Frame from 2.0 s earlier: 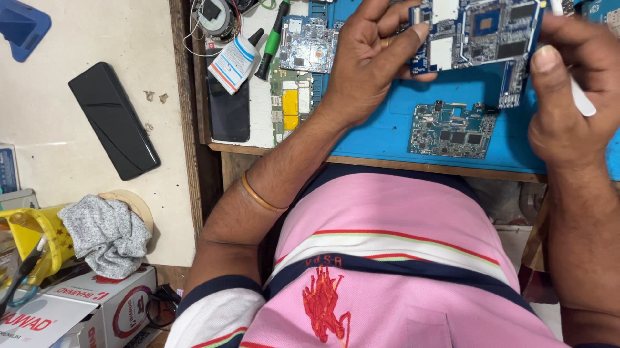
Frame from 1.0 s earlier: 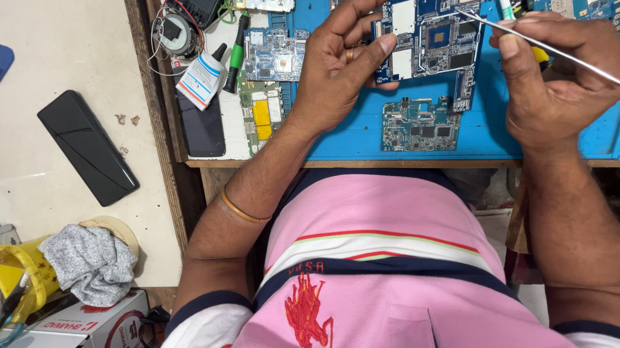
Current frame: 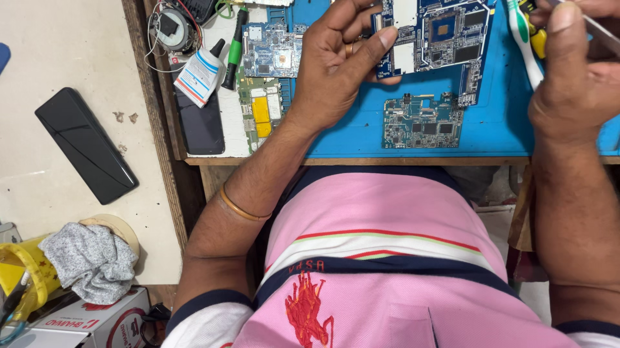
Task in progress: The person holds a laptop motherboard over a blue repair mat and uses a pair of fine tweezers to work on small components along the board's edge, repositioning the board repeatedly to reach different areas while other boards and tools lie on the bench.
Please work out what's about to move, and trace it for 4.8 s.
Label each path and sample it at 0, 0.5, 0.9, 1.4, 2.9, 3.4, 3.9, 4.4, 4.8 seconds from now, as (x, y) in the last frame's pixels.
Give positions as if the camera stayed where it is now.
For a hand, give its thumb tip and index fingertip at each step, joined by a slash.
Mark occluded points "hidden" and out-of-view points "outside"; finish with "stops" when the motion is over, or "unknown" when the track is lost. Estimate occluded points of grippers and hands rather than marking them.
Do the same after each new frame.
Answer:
dark blue L-shaped motherboard: (433, 32) (419, 13) (428, 10) (454, 5) (447, 22) (444, 15) (442, 10) (434, 2) (437, 4)
fine metal tweezers: (596, 25) (550, 49) (537, 63) (564, 42) (566, 40) (566, 40) (566, 40) (532, 51) (544, 63)
left hand: (388, 37)/outside (366, 23)/outside (375, 27)/outside (419, 76)/outside (421, 85)/(389, 12) (421, 85)/outside (417, 78)/outside (407, 63)/outside (410, 63)/outside
right hand: (562, 28)/(555, 20) (524, 40)/(526, 31) (499, 48)/(512, 36) (518, 37)/(530, 29) (515, 31)/(518, 21) (520, 34)/(522, 32) (519, 33)/(521, 34) (486, 53)/(498, 47) (504, 45)/(495, 67)

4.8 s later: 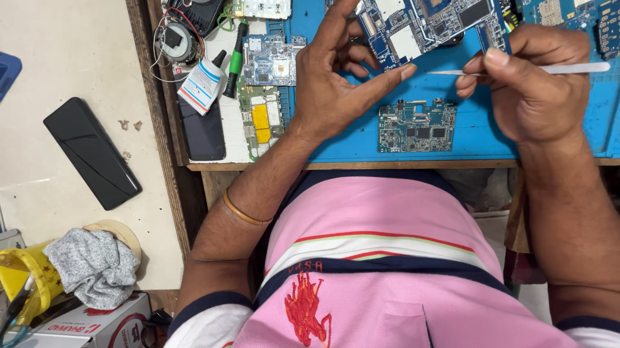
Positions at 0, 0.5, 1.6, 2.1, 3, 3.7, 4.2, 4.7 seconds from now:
dark blue L-shaped motherboard: (428, 15) (427, 15) (429, 17) (433, 14) (441, 25) (435, 24) (437, 27) (434, 30)
fine metal tweezers: (533, 70) (527, 72) (555, 64) (575, 31) (498, 94) (503, 106) (506, 106) (510, 113)
left hand: (404, 71)/outside (404, 72)/outside (402, 73)/outside (407, 72)/outside (413, 87)/outside (408, 84)/outside (406, 89)/outside (399, 71)/(386, 6)
right hand: (494, 53)/(486, 74) (486, 54)/(480, 73) (527, 32)/(489, 66) (547, 33)/(555, 18) (456, 86)/(464, 69) (463, 90)/(471, 80) (468, 88)/(477, 77) (465, 93)/(476, 85)

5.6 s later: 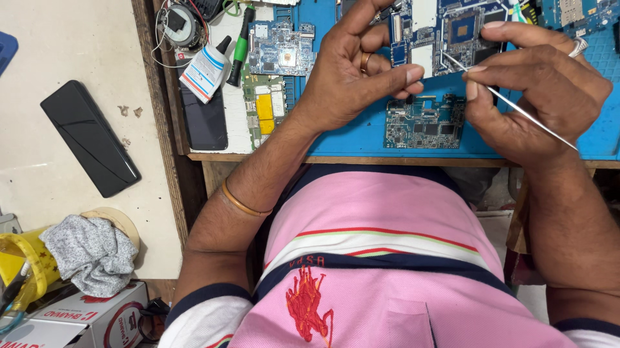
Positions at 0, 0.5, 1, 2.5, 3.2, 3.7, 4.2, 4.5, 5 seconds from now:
dark blue L-shaped motherboard: (452, 33) (457, 46) (457, 48) (444, 41) (425, 22) (420, 15) (418, 15) (422, 19) (424, 13)
fine metal tweezers: (511, 102) (512, 97) (511, 96) (545, 79) (543, 83) (534, 84) (537, 90) (539, 73) (522, 70)
left hand: (413, 70)/outside (419, 86)/outside (422, 85)/outside (406, 77)/(400, 1) (389, 57)/outside (383, 49)/outside (382, 47)/outside (382, 50)/outside (386, 41)/outside
right hand: (470, 84)/(480, 75) (473, 79)/(482, 70) (474, 75)/(482, 66) (516, 60)/(515, 47) (512, 60)/(511, 48) (506, 60)/(507, 46) (507, 56)/(508, 43) (502, 52)/(502, 39) (480, 64)/(481, 60)

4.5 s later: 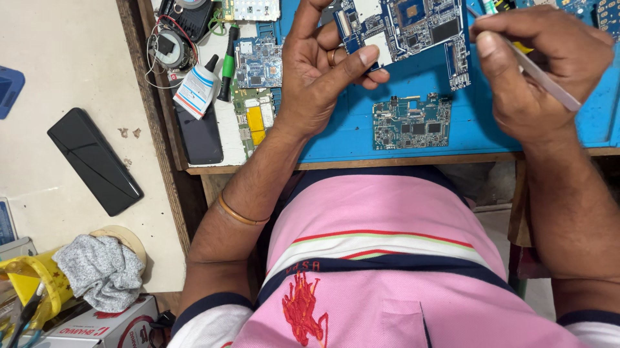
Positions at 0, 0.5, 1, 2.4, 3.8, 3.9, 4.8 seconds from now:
dark blue L-shaped motherboard: (402, 19) (403, 14) (413, 21) (420, 29) (406, 35) stops
fine metal tweezers: (525, 62) (506, 60) (510, 69) (528, 67) (576, 47) (567, 89) (485, 103)
left hand: (365, 53)/outside (368, 44)/outside (401, 76)/outside (416, 84)/(361, 0) (423, 85)/outside (424, 85)/outside (423, 85)/outside
right hand: (485, 44)/(485, 32) (464, 58)/(465, 54) (456, 70)/(464, 71) (478, 67)/(482, 82) (532, 41)/(525, 29) (517, 72)/(512, 47) (450, 96)/(460, 89)

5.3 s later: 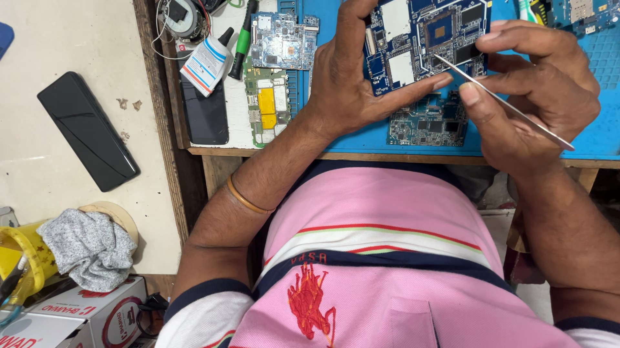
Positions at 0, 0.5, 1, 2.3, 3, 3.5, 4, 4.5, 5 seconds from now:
dark blue L-shaped motherboard: (430, 35) (430, 42) (428, 39) (425, 34) (416, 21) (411, 10) (421, 21) (420, 29) (423, 42)
fine metal tweezers: (504, 103) (519, 97) (497, 112) (503, 96) (529, 80) (523, 97) (507, 90) (505, 92) (495, 92)
left hand: (438, 88)/outside (438, 96)/outside (439, 90)/outside (428, 88)/outside (399, 37)/outside (397, 30)/outside (404, 37)/outside (412, 59)/outside (409, 56)/outside
right hand: (466, 88)/(475, 79) (475, 83)/(484, 80) (460, 89)/(475, 88) (467, 76)/(474, 72) (495, 66)/(501, 67) (500, 79)/(505, 71) (477, 73)/(483, 66) (490, 80)/(483, 71) (479, 77)/(487, 82)

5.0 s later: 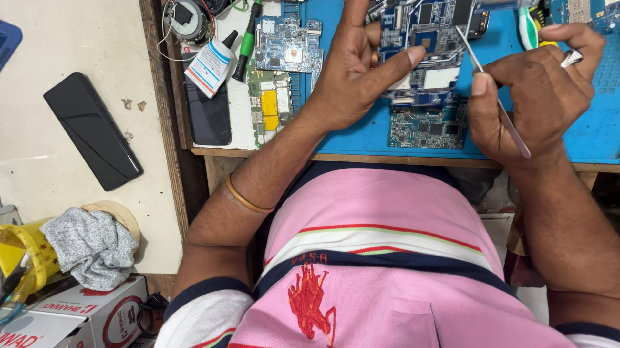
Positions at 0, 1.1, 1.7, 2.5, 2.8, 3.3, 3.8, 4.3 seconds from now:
dark blue L-shaped motherboard: (424, 46) (429, 50) (427, 54) (417, 46) (413, 43) (414, 45) (416, 45) (412, 48)
fine metal tweezers: (495, 96) (504, 84) (530, 70) (542, 76) (519, 86) (510, 90) (506, 87) (513, 86)
left hand: (410, 59)/outside (419, 59)/(406, 7) (410, 57)/(402, 1) (407, 45)/(400, 1) (414, 50)/(401, 5) (417, 55)/(397, 10) (413, 50)/(397, 15) (403, 45)/(392, 15)
right hand: (480, 81)/(488, 86) (490, 72)/(491, 76) (508, 60)/(499, 67) (514, 66)/(512, 73) (493, 74)/(499, 76) (485, 81)/(493, 78) (483, 78)/(489, 77) (491, 75)/(493, 79)

